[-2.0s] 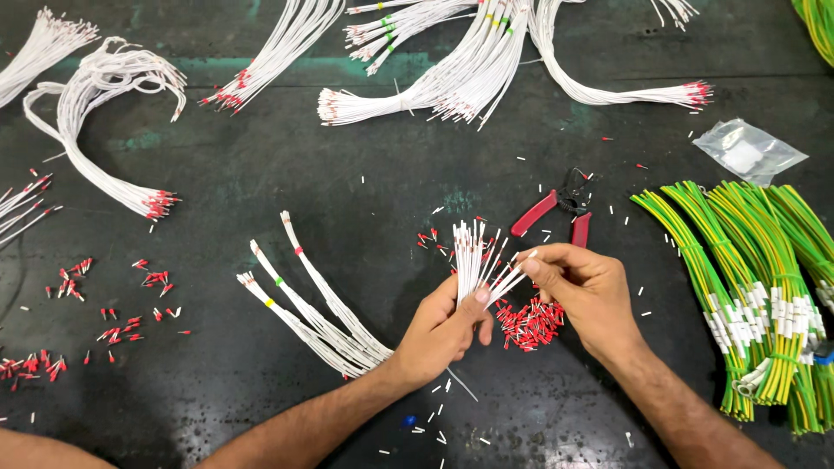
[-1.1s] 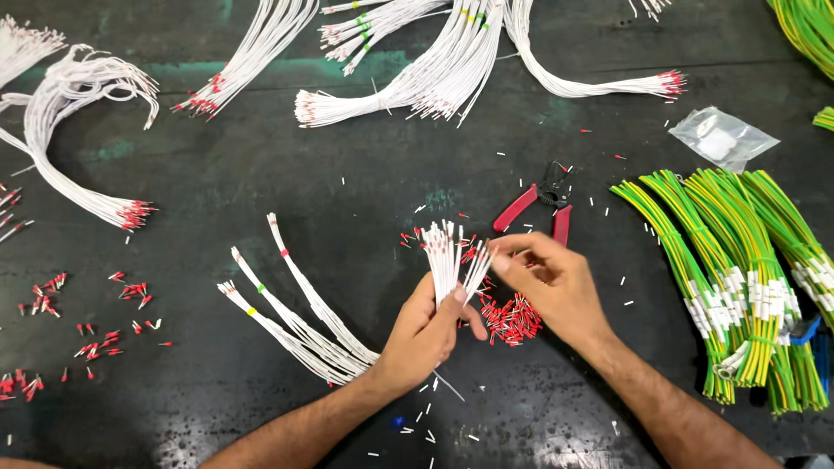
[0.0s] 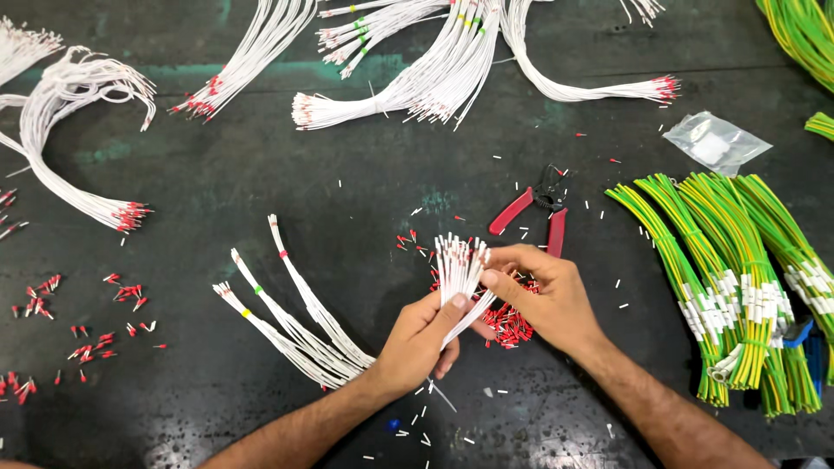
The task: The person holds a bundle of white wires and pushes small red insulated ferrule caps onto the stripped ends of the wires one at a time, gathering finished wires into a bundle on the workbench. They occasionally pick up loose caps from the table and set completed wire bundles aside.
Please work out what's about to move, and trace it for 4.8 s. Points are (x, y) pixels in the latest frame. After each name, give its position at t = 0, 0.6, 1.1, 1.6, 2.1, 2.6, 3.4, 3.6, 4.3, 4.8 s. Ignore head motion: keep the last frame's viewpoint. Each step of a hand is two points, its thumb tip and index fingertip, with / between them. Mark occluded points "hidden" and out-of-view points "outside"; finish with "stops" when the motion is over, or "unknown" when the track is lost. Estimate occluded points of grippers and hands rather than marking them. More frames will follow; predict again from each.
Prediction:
left hand: (459, 299)/(479, 309) (468, 304)/(484, 305) (455, 299)/(470, 312) (457, 299)/(471, 307) (454, 300)/(468, 310) (462, 305)/(481, 311) (464, 311)/(471, 328) (466, 309)/(469, 328) (452, 305)/(475, 316) (465, 308)/(485, 317)
right hand: (494, 277)/(487, 260) (511, 272)/(504, 261) (533, 281)/(524, 260) (507, 272)/(497, 265) (579, 224)/(561, 219) (493, 278)/(488, 270) (502, 282)/(501, 274) (504, 285)/(504, 276) (536, 259)/(527, 243) (491, 282)/(484, 270)

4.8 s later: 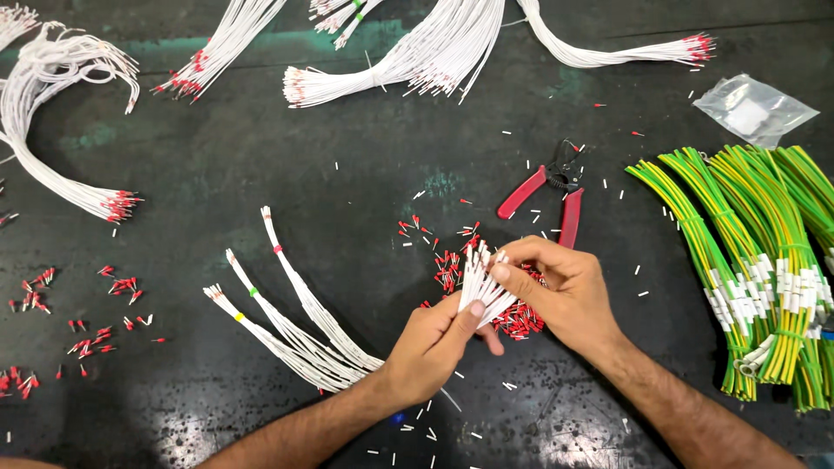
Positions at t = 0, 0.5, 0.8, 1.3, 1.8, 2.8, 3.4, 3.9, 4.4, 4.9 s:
left hand: (475, 304)/(496, 311) (478, 308)/(487, 323) (469, 302)/(482, 317) (463, 299)/(469, 300) (460, 298)/(469, 296) (465, 299)/(479, 295) (463, 296)/(484, 297) (471, 304)/(483, 302) (482, 314)/(481, 317) (459, 302)/(479, 309)
right hand: (503, 274)/(495, 261) (517, 271)/(509, 260) (508, 268)/(506, 260) (510, 266)/(500, 252) (507, 265)/(497, 262) (504, 270)/(498, 263) (504, 272)/(496, 268) (510, 271)/(508, 272) (566, 248)/(568, 259) (551, 270)/(537, 234)

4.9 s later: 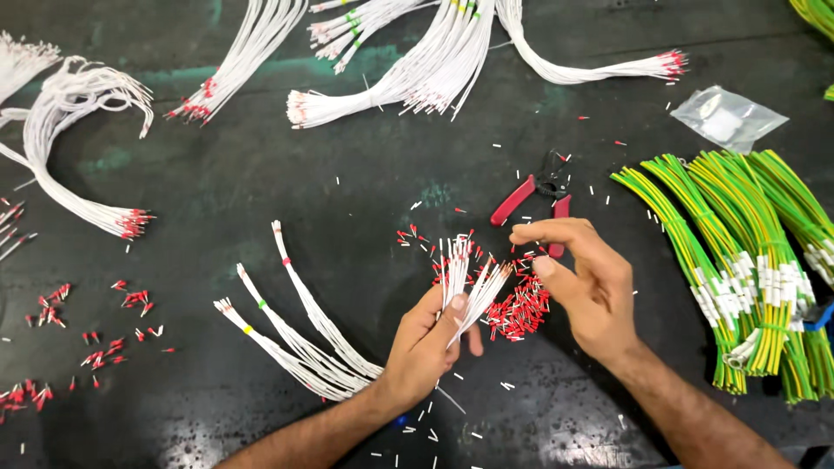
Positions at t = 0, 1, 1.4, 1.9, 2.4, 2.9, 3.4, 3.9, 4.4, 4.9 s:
left hand: (458, 299)/(477, 306) (470, 305)/(481, 320) (458, 297)/(475, 302) (463, 303)/(471, 306) (475, 314)/(475, 309) (474, 318)/(476, 316) (483, 324)/(482, 321) (482, 322)/(479, 323) (481, 322)/(480, 320) (484, 327)/(476, 333)
right hand: (540, 263)/(526, 231) (603, 187)/(590, 182) (497, 280)/(488, 258) (501, 273)/(496, 274) (544, 243)/(526, 249) (508, 295)/(498, 278) (517, 304)/(513, 286) (524, 301)/(520, 286) (531, 284)/(522, 263) (519, 306)/(514, 289)

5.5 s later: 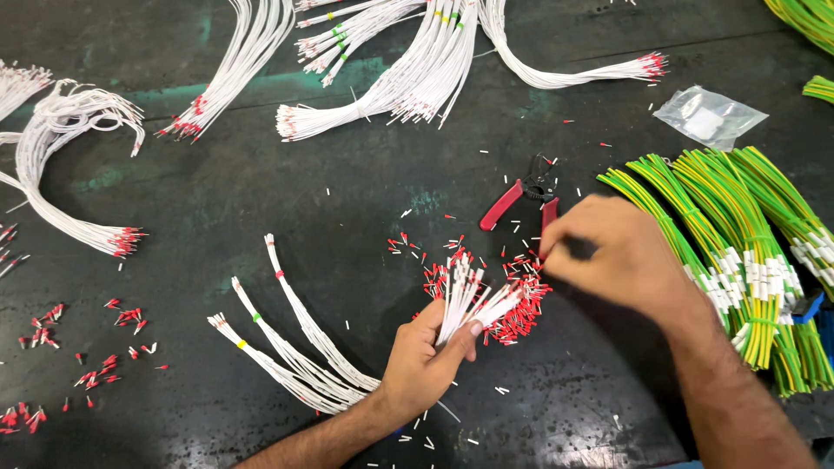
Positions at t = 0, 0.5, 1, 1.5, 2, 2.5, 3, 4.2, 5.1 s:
left hand: (474, 328)/(473, 329) (473, 327)/(471, 328) (473, 331)/(470, 334) (478, 331)/(476, 334) (461, 319)/(477, 332) (460, 317)/(473, 330) (463, 325)/(468, 340) (473, 330)/(472, 347) (469, 322)/(476, 339)
right hand: (544, 259)/(542, 248) (514, 302)/(508, 285) (527, 266)/(527, 258) (489, 318)/(484, 291) (486, 298)/(480, 289) (504, 297)/(499, 285) (542, 250)/(545, 245) (520, 285)/(525, 276) (501, 300)/(500, 289)

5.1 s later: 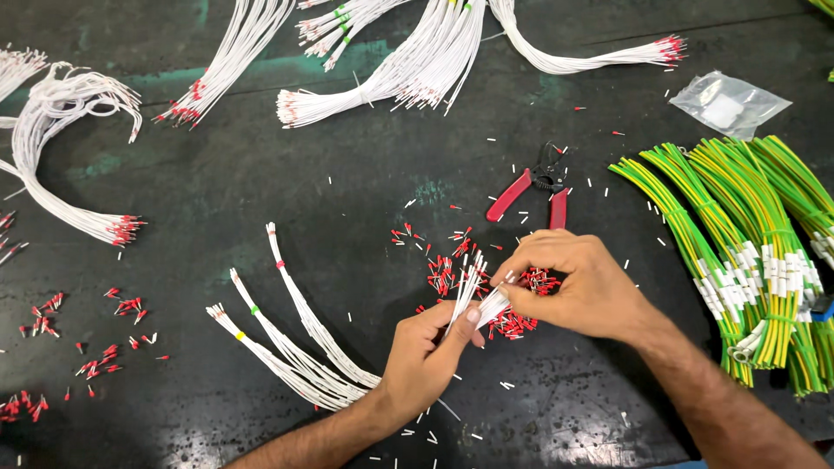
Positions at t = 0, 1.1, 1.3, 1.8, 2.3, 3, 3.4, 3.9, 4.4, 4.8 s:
left hand: (473, 316)/(481, 334) (473, 321)/(477, 340) (471, 320)/(478, 333) (475, 322)/(484, 332) (469, 316)/(483, 305) (469, 316)/(487, 327) (479, 331)/(491, 330) (470, 320)/(479, 340) (473, 323)/(481, 339) (477, 328)/(479, 348)
right hand: (508, 294)/(507, 283) (568, 217)/(571, 189) (536, 283)/(527, 251) (524, 291)/(528, 281) (508, 281)/(509, 239) (510, 297)/(508, 283) (532, 273)/(536, 260) (522, 296)/(503, 244) (522, 296)/(520, 284) (529, 287)/(535, 279)

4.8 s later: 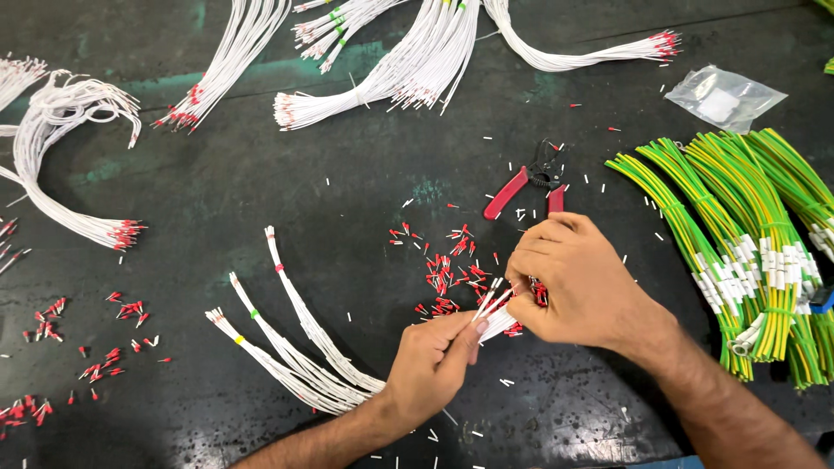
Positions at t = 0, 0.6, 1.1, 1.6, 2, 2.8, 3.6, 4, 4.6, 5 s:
bundle of white wires with yellow, green and red bands: (354, 390) (356, 391) (354, 393) (337, 391) (338, 378) (360, 371) (362, 369) (364, 370) (357, 372) (358, 376)
left hand: (476, 324)/(479, 344) (479, 327)/(495, 313) (480, 331)/(492, 330) (440, 320)/(457, 318) (437, 289)/(453, 271) (460, 305)/(477, 312) (462, 303)/(482, 312) (471, 311)/(489, 312) (464, 311)/(481, 310) (469, 323)/(489, 314)
right hand: (527, 282)/(533, 274) (516, 322)/(496, 288) (540, 289)/(542, 277) (520, 282)/(516, 252) (515, 316)/(500, 297) (489, 290)/(478, 260) (501, 265)/(500, 268) (512, 268)/(502, 262) (526, 287)/(526, 272) (591, 218)/(597, 212)

